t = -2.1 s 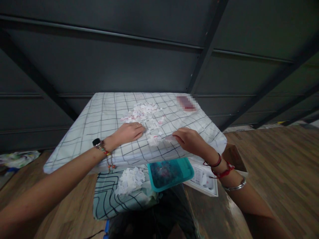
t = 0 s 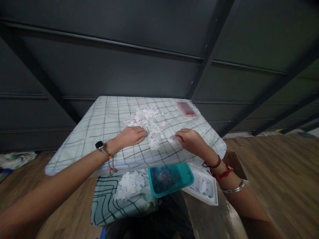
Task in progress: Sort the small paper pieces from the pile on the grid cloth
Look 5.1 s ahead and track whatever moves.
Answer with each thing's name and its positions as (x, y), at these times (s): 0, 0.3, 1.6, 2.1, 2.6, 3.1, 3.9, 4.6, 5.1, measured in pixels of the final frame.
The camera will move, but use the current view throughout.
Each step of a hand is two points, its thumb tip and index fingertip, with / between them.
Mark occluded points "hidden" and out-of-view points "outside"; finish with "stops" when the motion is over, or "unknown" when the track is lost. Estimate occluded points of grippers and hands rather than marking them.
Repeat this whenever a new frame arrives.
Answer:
small clear pink plastic scoop: (172, 138) (174, 138) (175, 136) (177, 139) (179, 152) (175, 152) (175, 152) (173, 131) (163, 132)
right hand: (179, 136)/(178, 139) (181, 137)/(179, 140) (182, 136)/(180, 138) (182, 140)/(181, 143) (186, 151)/(182, 151) (181, 152)/(178, 152) (182, 153)/(178, 154) (179, 134)/(177, 135) (168, 135)/(167, 137)

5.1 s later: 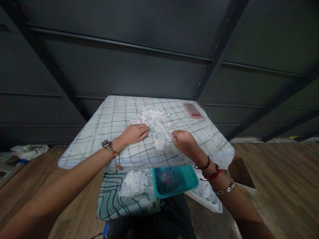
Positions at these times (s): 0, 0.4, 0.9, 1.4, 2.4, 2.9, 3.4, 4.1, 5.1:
small clear pink plastic scoop: (169, 133) (158, 134) (158, 132) (162, 128) (171, 136) (179, 133) (177, 137) (181, 151) (182, 155)
left hand: (147, 132)/(148, 132) (141, 127)/(144, 127) stops
right hand: (174, 136)/(173, 138) (163, 135)/(161, 136) (162, 132)/(160, 133) (166, 129)/(164, 129) (175, 136)/(176, 139) (185, 134)/(182, 135) (185, 138)/(182, 139) (187, 150)/(183, 151) (189, 156)/(183, 156)

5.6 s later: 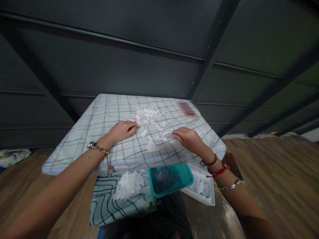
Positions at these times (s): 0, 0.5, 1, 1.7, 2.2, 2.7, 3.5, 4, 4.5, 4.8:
small clear pink plastic scoop: (169, 135) (165, 137) (167, 134) (164, 141) (166, 144) (170, 150) (176, 135) (164, 130) (152, 129) (157, 130)
right hand: (174, 135)/(173, 136) (173, 137)/(172, 139) (171, 134)/(171, 135) (171, 141)/(170, 143) (174, 145)/(173, 147) (177, 149)/(174, 150) (183, 137)/(179, 136) (170, 131)/(167, 132) (158, 129)/(156, 130) (162, 130)/(161, 131)

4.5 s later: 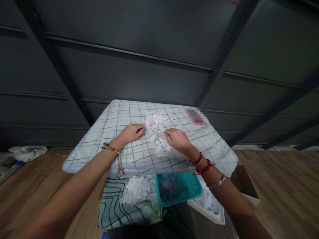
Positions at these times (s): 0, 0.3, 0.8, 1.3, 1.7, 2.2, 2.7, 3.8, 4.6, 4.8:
small clear pink plastic scoop: (162, 135) (166, 136) (169, 138) (173, 134) (174, 137) (182, 144) (186, 147) (184, 140) (177, 152) (179, 146)
right hand: (167, 135)/(165, 136) (171, 136)/(170, 137) (175, 137)/(172, 137) (179, 135)/(177, 135) (180, 138)/(177, 139) (190, 145)/(187, 147) (193, 148)/(190, 150) (192, 142)/(187, 142) (185, 152)/(181, 152) (187, 149)/(182, 148)

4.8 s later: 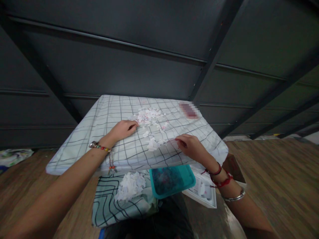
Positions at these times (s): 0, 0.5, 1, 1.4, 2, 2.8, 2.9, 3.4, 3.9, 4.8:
small clear pink plastic scoop: (172, 141) (171, 142) (167, 142) (163, 142) stops
left hand: (136, 127)/(138, 127) (136, 127)/(139, 127) (136, 126)/(138, 127) (136, 127)/(139, 128) (136, 127)/(138, 128) (151, 146)/(161, 145) stops

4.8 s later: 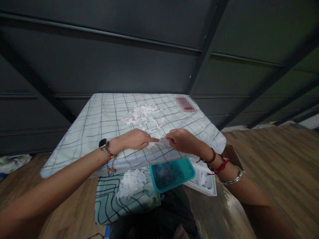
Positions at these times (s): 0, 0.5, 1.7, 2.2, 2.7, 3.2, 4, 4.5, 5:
small clear pink plastic scoop: (162, 139) (162, 138) (163, 138) (164, 135) (167, 139) (173, 147) (173, 156) (163, 130) (161, 131)
right hand: (171, 140)/(171, 143) (169, 140)/(162, 140) (170, 141)/(169, 145) (176, 136)/(166, 135) (177, 139)/(170, 141) (183, 145)/(176, 147) (182, 156)/(176, 157) (170, 131)/(167, 132) (165, 131)/(164, 132)

